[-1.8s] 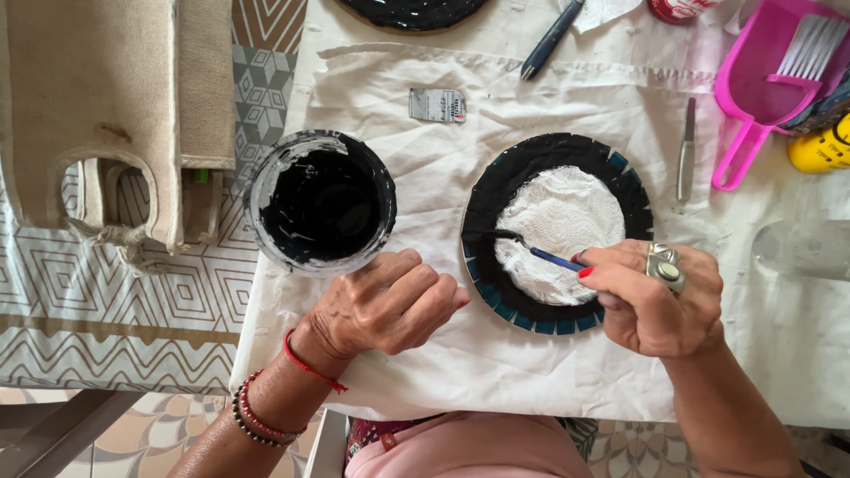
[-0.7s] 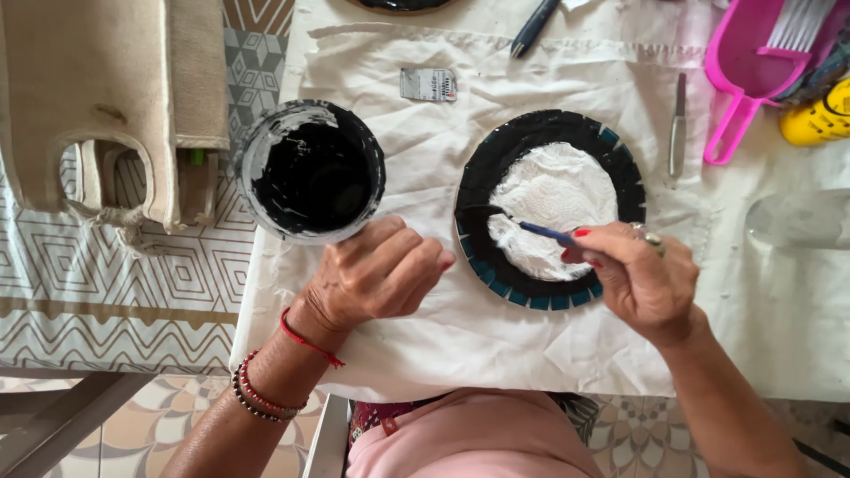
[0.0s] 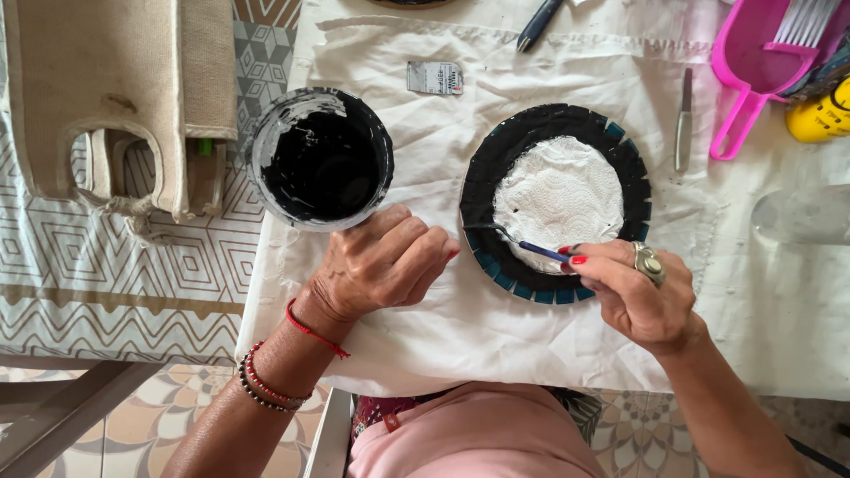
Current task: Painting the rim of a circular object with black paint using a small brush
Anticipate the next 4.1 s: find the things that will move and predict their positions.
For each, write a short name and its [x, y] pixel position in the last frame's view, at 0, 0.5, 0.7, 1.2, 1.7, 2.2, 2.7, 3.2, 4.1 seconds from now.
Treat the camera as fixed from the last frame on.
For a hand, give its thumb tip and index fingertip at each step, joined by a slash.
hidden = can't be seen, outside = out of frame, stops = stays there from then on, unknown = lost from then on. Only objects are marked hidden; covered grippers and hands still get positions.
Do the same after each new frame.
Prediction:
blue-handled palette knife: [534, 248] [534, 250] [535, 248] [550, 215] [538, 250] [535, 240] [540, 274] [542, 271] [538, 267]
right hand: [589, 275]/[578, 265] [584, 283]/[582, 267] [586, 282]/[582, 266] [611, 241]/[599, 228] [591, 284]/[585, 268] [587, 274]/[582, 258] [590, 304]/[586, 294] [603, 303]/[594, 290] [588, 299]/[585, 286]

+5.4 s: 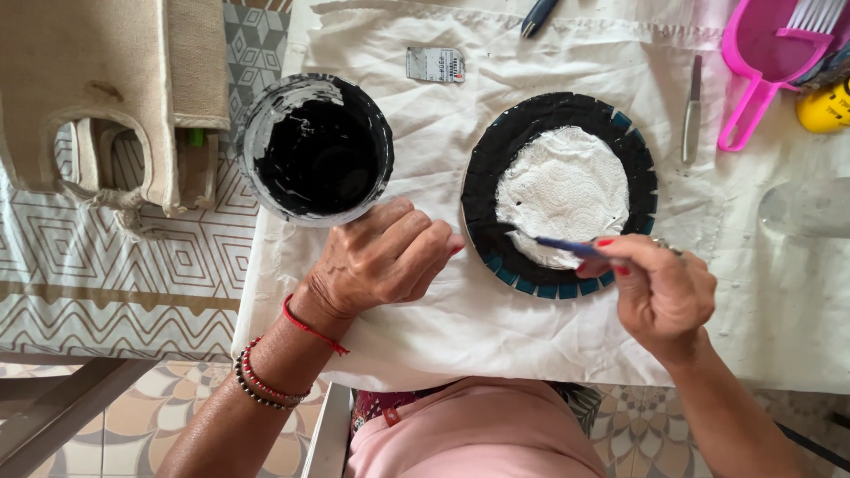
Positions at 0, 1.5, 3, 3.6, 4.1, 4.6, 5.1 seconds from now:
blue-handled palette knife: [551, 243] hidden [574, 289] [561, 286] [564, 283] [556, 283] [585, 303]
plastic cup of black paint: [317, 150] [381, 105] [353, 108] [351, 112] [360, 113] [357, 112] [352, 114]
left hand: [459, 234]/[429, 248] [380, 168]/[283, 102] [389, 150]/[244, 112] [395, 145]/[253, 97] [393, 157]/[261, 97] [394, 150]/[259, 99] [398, 145]/[258, 98]
right hand: [617, 261]/[607, 250] [420, 168]/[379, 164] [626, 316]/[610, 299] [609, 323]/[601, 301] [594, 308]/[586, 286] [610, 321]/[601, 300] [643, 343]/[632, 324]

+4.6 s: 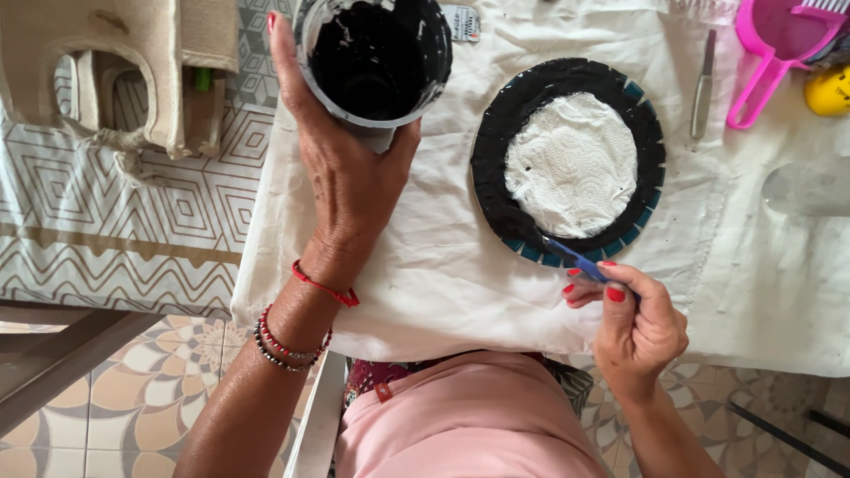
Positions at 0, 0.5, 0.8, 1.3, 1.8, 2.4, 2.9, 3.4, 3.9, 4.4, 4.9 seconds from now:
blue-handled palette knife: [563, 251] [591, 273] [592, 287] [594, 287] [594, 299] [579, 282] [545, 281] [569, 290] [583, 287] [576, 293] [578, 294]
right hand: [617, 288]/[607, 269] [648, 312]/[636, 295] [651, 330]/[642, 317] [658, 330]/[637, 320] [652, 351]/[639, 333] [632, 330]/[624, 312] [588, 331]/[580, 311] [619, 334]/[607, 319] [631, 344]/[623, 321] [622, 350]/[613, 326] [632, 346]/[621, 325]

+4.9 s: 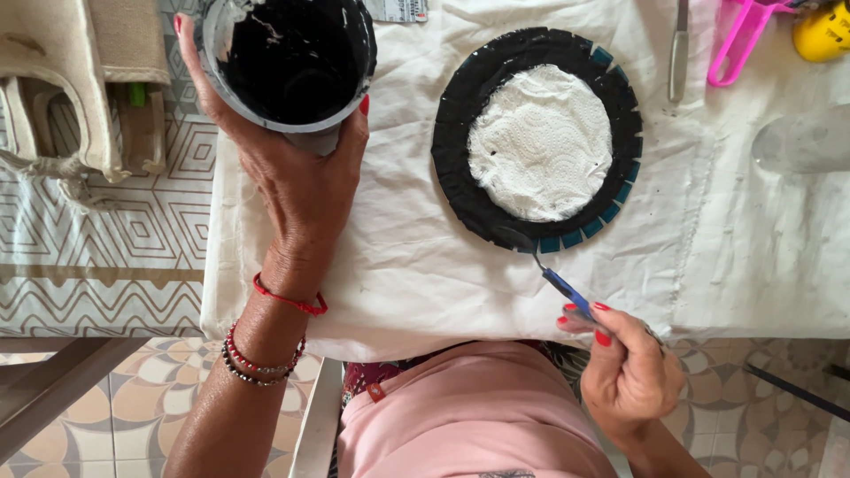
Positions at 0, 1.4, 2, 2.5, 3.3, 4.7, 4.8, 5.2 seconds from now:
blue-handled palette knife: [554, 280] [577, 269] [580, 284] [573, 274] [583, 287] [603, 287] [609, 285] [611, 291]
plastic cup of black paint: [288, 62] [280, 56] [275, 55] [278, 53] [259, 50] stops
left hand: [359, 93]/[184, 43] [354, 91]/[186, 42] [355, 91]/[185, 48] [355, 90]/[190, 42] [348, 102]/[185, 90] [351, 98]/[185, 77] [349, 98]/[186, 82] [347, 99]/[184, 85]
right hand: [611, 332]/[600, 309] [632, 316]/[623, 298] [638, 329]/[628, 310] [620, 315]/[614, 296] [635, 328]/[627, 312] [663, 331]/[647, 313] [677, 331]/[658, 317] [669, 342]/[656, 322]

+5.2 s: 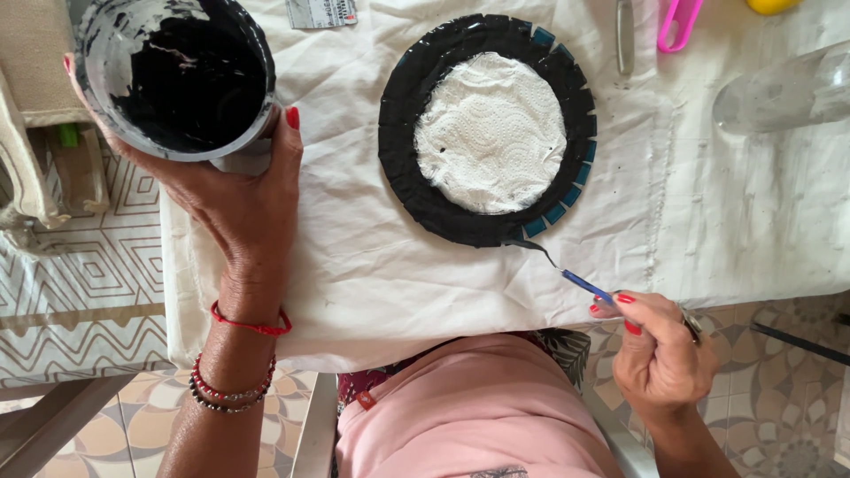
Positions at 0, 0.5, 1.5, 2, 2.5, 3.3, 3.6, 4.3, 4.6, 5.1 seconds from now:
blue-handled palette knife: [574, 278] [570, 278] [565, 285] [522, 239] [471, 180] [545, 204] [570, 206] [556, 200] [586, 198] [590, 196]
plastic cup of black paint: [179, 78] [178, 78] [177, 78] [184, 75] [182, 76] [177, 81] [171, 81] [160, 77] stops
left hand: [286, 113]/[105, 122] [287, 112]/[104, 119] [287, 109]/[96, 105] [286, 107]/[94, 91] [286, 105]/[90, 97] [286, 107]/[92, 97] [284, 115]/[98, 128] [277, 118]/[96, 141] stops
right hand: [634, 324]/[622, 304] [623, 327]/[615, 305] [622, 327]/[605, 316] [581, 275]/[574, 260] [531, 165]/[505, 161] [607, 181]/[579, 182] [637, 185]/[609, 183] [618, 177]/[588, 179] [650, 174]/[620, 173] [653, 178]/[627, 176]

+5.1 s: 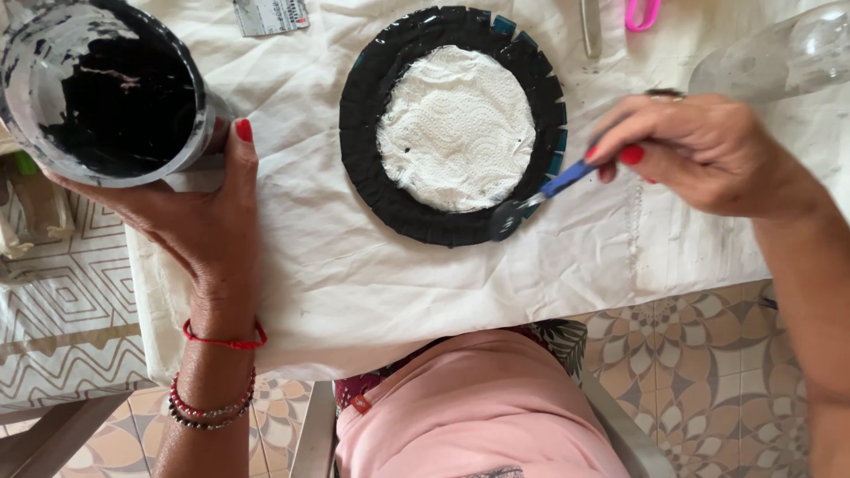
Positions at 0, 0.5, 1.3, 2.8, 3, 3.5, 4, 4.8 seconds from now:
blue-handled palette knife: [556, 185] [567, 180] [516, 191] [576, 253] [570, 262] [594, 248] [592, 250] [581, 259]
right hand: [619, 162]/[592, 162] [626, 154]/[597, 155] [574, 161]/[543, 169] [639, 305]/[615, 283] [642, 309]/[614, 291] [647, 286]/[642, 267] [651, 288]/[641, 273] [640, 288]/[623, 277]

